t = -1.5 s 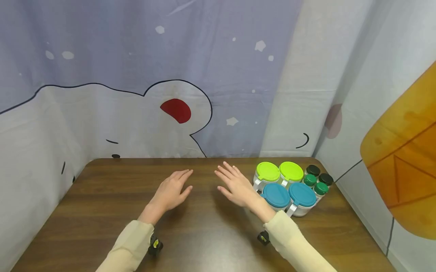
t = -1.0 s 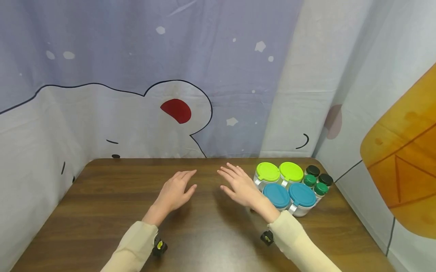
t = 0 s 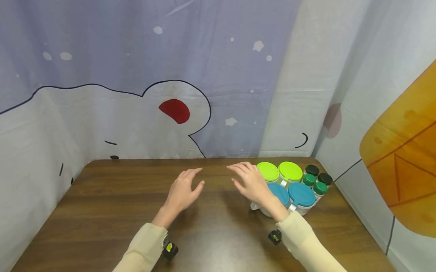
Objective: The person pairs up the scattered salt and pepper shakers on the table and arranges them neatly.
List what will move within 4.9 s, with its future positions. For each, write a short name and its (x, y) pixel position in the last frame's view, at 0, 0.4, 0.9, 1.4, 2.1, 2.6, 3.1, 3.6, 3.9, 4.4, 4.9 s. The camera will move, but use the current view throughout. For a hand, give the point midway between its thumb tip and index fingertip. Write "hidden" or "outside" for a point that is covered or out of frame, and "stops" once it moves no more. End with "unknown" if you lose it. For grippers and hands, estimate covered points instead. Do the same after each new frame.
left hand: (201, 174) (205, 173) (208, 175) (212, 175) (220, 177) (224, 181) (230, 181) (235, 180) (237, 180) (242, 180) (245, 179)
right hand: (228, 172) (234, 171) (240, 171) (248, 172) (258, 173) (264, 175) (271, 175) (278, 173) (281, 173) (287, 171) (294, 170)

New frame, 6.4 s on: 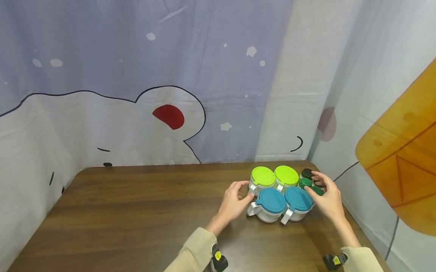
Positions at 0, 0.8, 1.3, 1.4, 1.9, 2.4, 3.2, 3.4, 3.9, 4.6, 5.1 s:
left hand: (248, 187) (253, 191) (254, 193) (255, 194) (257, 196) (257, 198) (257, 199) (256, 200) (254, 200) stops
right hand: (305, 179) (312, 183) (313, 186) (313, 186) (314, 189) stops

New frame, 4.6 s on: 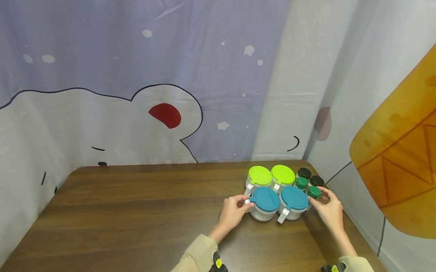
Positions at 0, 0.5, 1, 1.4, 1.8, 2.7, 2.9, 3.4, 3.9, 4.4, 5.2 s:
white seasoning pot with blue lid: (264, 204) (264, 204) (264, 204) (264, 204) (264, 204) (262, 202) (261, 202) (259, 202) (256, 200) (254, 199) (248, 198)
small shaker with green cap: (312, 196) (312, 197) (313, 197) (313, 197) (314, 198) (316, 196) (319, 196) (321, 194) (320, 191) (320, 188) (310, 185)
left hand: (250, 199) (249, 200) (249, 201) (249, 202) (249, 202) (246, 200) (245, 200) (243, 200) (240, 199) (238, 199) (232, 198)
right hand: (309, 191) (308, 191) (309, 190) (310, 191) (311, 190) (314, 189) (316, 188) (320, 185) (319, 182) (318, 179) (308, 175)

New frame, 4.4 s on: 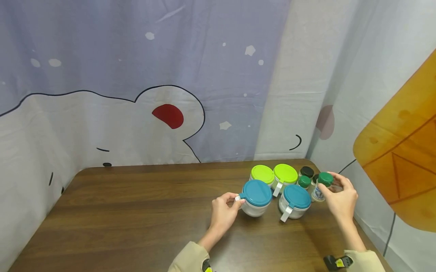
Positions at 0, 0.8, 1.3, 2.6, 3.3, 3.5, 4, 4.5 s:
white seasoning pot with blue lid: (256, 198) (250, 197) (245, 195) (234, 192) (225, 191) (223, 191) (219, 191) (215, 192)
small shaker with green cap: (322, 187) (312, 183) (303, 181) (279, 182) (266, 182) (263, 183) (257, 185) (250, 187)
left hand: (240, 197) (234, 197) (230, 195) (218, 192) (209, 192) (208, 192) (204, 193) (200, 193)
right hand: (320, 178) (310, 173) (299, 172) (277, 173) (263, 173) (261, 174) (254, 176) (247, 179)

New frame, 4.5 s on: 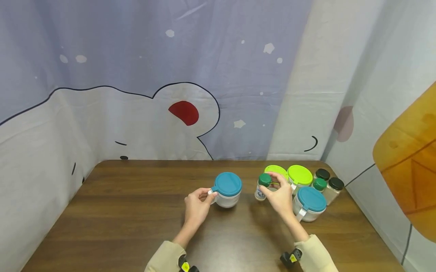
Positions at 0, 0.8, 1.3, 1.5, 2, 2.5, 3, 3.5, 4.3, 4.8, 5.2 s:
white seasoning pot with blue lid: (228, 190) (221, 189) (216, 187) (213, 187) (208, 187) (204, 186) (197, 185) (190, 183) (182, 178) (179, 176) (178, 177)
small shaker with green cap: (263, 187) (252, 188) (246, 187) (244, 186) (238, 185) (232, 183) (224, 182) (217, 180) (211, 176) (205, 175) (202, 176)
left hand: (213, 190) (206, 189) (201, 189) (199, 189) (194, 188) (190, 188) (183, 187) (176, 185) (168, 182) (165, 180) (164, 181)
right hand: (260, 179) (249, 180) (244, 179) (241, 179) (235, 177) (229, 175) (221, 174) (214, 173) (208, 169) (201, 168) (198, 169)

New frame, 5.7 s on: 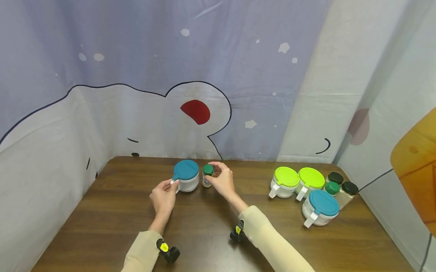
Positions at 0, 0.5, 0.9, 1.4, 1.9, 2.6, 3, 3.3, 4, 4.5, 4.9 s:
white seasoning pot with blue lid: (186, 176) (186, 176) (184, 174) (184, 172) (181, 170) (179, 170) (177, 170) (177, 169) (175, 168) stops
small shaker with green cap: (208, 176) (205, 176) (204, 174) (201, 173) (199, 171) (197, 170) (196, 169) (193, 170) stops
left hand: (174, 180) (173, 180) (172, 178) (172, 175) (169, 174) (167, 174) (165, 174) (165, 173) (163, 172) stops
right hand: (205, 169) (203, 169) (201, 168) (198, 167) (197, 164) (195, 163) (193, 163) (191, 163) stops

